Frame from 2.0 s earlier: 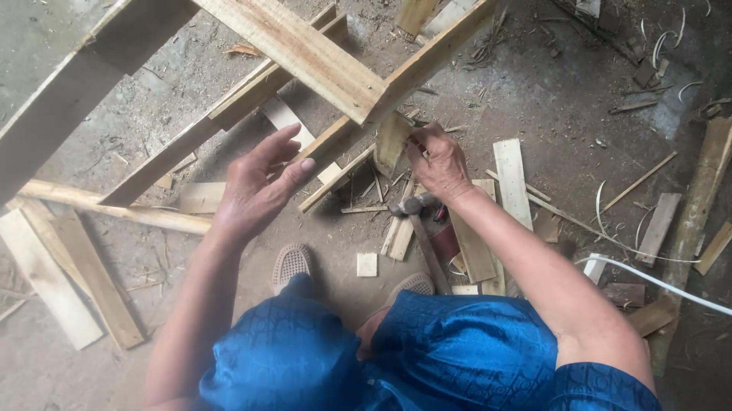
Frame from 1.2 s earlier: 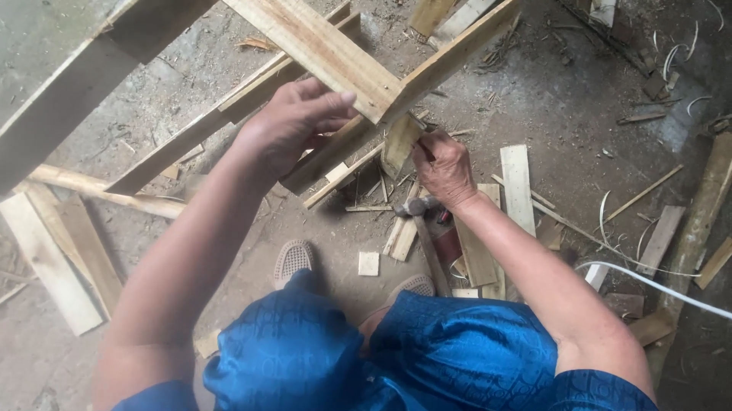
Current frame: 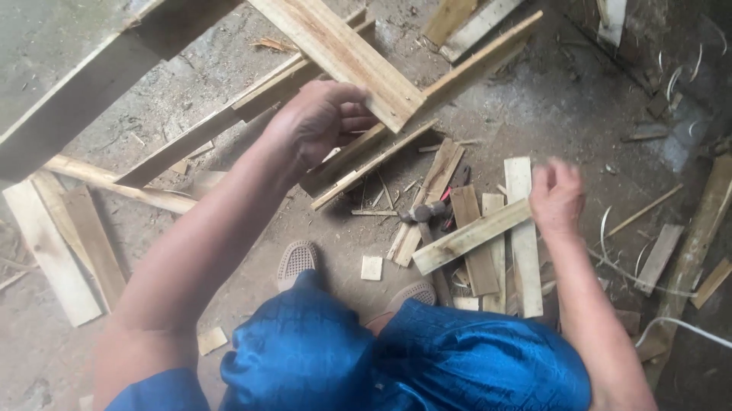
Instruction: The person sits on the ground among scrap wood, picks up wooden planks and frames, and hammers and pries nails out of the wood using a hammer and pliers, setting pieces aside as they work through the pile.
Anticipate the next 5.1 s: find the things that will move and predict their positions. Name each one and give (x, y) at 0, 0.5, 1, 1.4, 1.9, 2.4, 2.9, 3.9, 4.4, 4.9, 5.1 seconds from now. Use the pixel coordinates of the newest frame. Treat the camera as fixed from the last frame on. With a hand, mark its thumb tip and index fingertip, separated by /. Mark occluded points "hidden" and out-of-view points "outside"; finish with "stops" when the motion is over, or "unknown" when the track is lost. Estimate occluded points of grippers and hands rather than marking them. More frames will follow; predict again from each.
nailed wooden frame: (292, 73) (271, 82) (269, 83) (243, 81) (252, 58) (225, 45) (233, 60) (236, 74) (217, 58) (217, 55) (229, 66)
short yellowish plank: (474, 235) (481, 222) stops
left hand: (368, 96)/(374, 94) (358, 120)/(372, 111) (211, 166)/(218, 167) (161, 148)/(183, 157) (136, 120)/(139, 125) (10, 42)/(26, 54) (33, 68)/(45, 73) (134, 141)/(138, 146) (82, 101)/(90, 109) unknown
right hand: (538, 173)/(549, 166) (332, 88)/(347, 26) (366, 88)/(368, 30) (345, 86)/(338, 31) (364, 74)/(360, 19) (404, 93)/(411, 37) (388, 96)/(390, 43) (326, 94)/(320, 33) (350, 85)/(344, 31) (365, 87)/(364, 33) (352, 95)/(349, 39)

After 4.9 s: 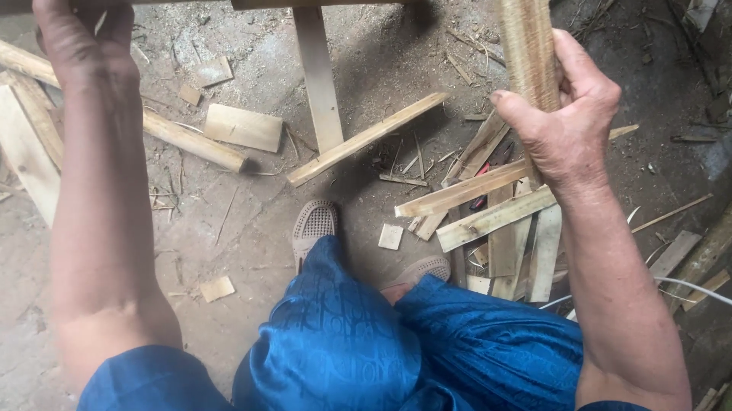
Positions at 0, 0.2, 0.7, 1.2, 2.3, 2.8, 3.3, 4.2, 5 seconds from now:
nailed wooden frame: (320, 3) (317, 13) (303, 28) (305, 15) outside outside outside (376, 17) (404, 12)
right hand: (504, 99)/(531, 30) (483, 103)/(511, 34) (454, 108)/(483, 35) (457, 105)/(488, 27) (461, 93)/(496, 14) (467, 83)/(511, 12) (458, 85)/(502, 15) (466, 82)/(514, 23) (467, 79)/(522, 25)

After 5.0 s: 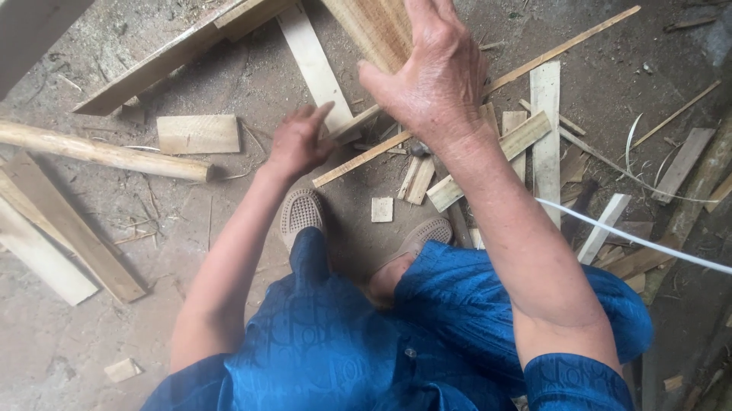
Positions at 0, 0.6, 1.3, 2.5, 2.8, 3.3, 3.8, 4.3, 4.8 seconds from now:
nailed wooden frame: (274, 9) outside (425, 25) (407, 28) (387, 24) (369, 12) (366, 15) (376, 18) (388, 21)
short yellowish plank: (492, 160) (492, 160) (481, 169) (431, 168) (364, 198) (360, 183) (356, 183) stops
left hand: (330, 145)/(330, 103) (384, 2)/outside (402, 12)/outside (392, 9)/outside (390, 7)/outside (381, 4)/outside outside (389, 1)/outside (403, 16)/outside
right hand: (374, 56)/outside (410, 72)/(438, 6) (421, 186)/(430, 178) (405, 186)/(409, 175) (372, 200)/(378, 196) (385, 217)/(375, 196) (382, 219)/(377, 202) (382, 212)/(373, 196) (380, 211)/(368, 193)

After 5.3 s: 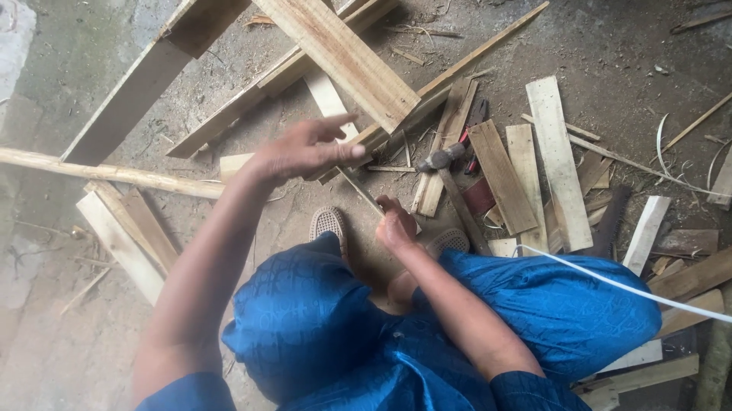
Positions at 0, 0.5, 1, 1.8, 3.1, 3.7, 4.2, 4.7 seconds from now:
nailed wooden frame: (300, 59) (298, 66) (297, 66) (281, 67) (261, 61) (261, 72) (258, 58) (232, 61)
short yellowish plank: (364, 193) (368, 195) (365, 197) (428, 155) (463, 149) stops
left hand: (376, 147)/(358, 117) (361, 167)/(362, 139) (355, 172)/(359, 142) (341, 173)/(354, 143) (339, 169)/(339, 131) (191, 34)/(188, 30) (173, 16)/(178, 27) unknown
right hand: (387, 220)/(376, 206) (385, 216)/(374, 203) (369, 216)/(367, 202) (433, 203)/(434, 194) (409, 104)/(390, 99) (386, 127)/(373, 111) (367, 135)/(357, 120) (368, 124)/(360, 107)

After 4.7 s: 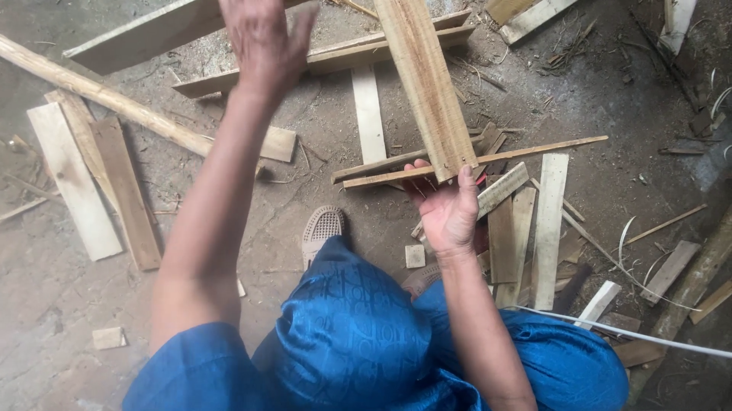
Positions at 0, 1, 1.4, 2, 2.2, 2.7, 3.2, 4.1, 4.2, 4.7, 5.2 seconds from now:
nailed wooden frame: (355, 55) (357, 49) (353, 50) (350, 59) (349, 64) (338, 67) (339, 73) (341, 64) stops
brown plank: (126, 195) (126, 195) (126, 195) (126, 195) (126, 195) (126, 195) (133, 210) (46, 245) (39, 245) (79, 247) (79, 247)
tan plank with angled end: (89, 148) (89, 148) (89, 148) (89, 148) (89, 148) (89, 148) (89, 148) (89, 148) (89, 148) (84, 172) (106, 180)
right hand: (467, 168)/(447, 143) (425, 178)/(473, 148) (428, 176)/(475, 149) (449, 171)/(472, 146) (452, 173)/(472, 148) (449, 173)/(459, 147) (455, 173)/(464, 148) (462, 170)/(472, 145) (463, 170)/(473, 145) (459, 165)/(468, 140) (457, 166)/(468, 140)

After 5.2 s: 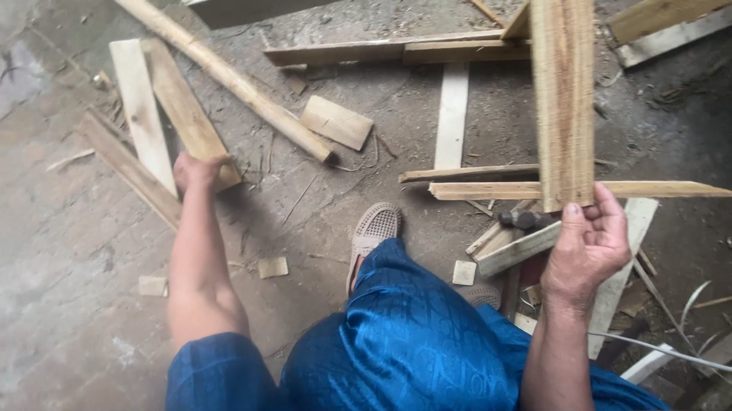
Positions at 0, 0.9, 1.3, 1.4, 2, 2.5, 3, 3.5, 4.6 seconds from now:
nailed wooden frame: (460, 51) (505, 64) (525, 67) (520, 72) (506, 65) stops
short yellowish plank: (526, 247) (526, 247) (526, 247) (526, 247) (526, 247) (526, 247) (526, 247) (550, 230) (446, 210)
tan plank with angled end: (188, 112) (507, 268) outside outside outside outside outside outside outside
left hand: (226, 158)/(198, 161) (399, 202)/(387, 185) (467, 277)/(474, 275) (476, 284)/(483, 283) (489, 264)/(501, 254) (490, 269)/(494, 266) (484, 276)/(502, 248) (500, 276)/(514, 245) (506, 287)/(516, 278)
right hand: (570, 208)/(594, 183) (616, 238)/(643, 223) (622, 254)/(648, 238) (619, 256)/(645, 240) (610, 288)/(662, 257) outside (595, 377)/(622, 370) (511, 238)/(543, 252) (463, 246)/(465, 235)

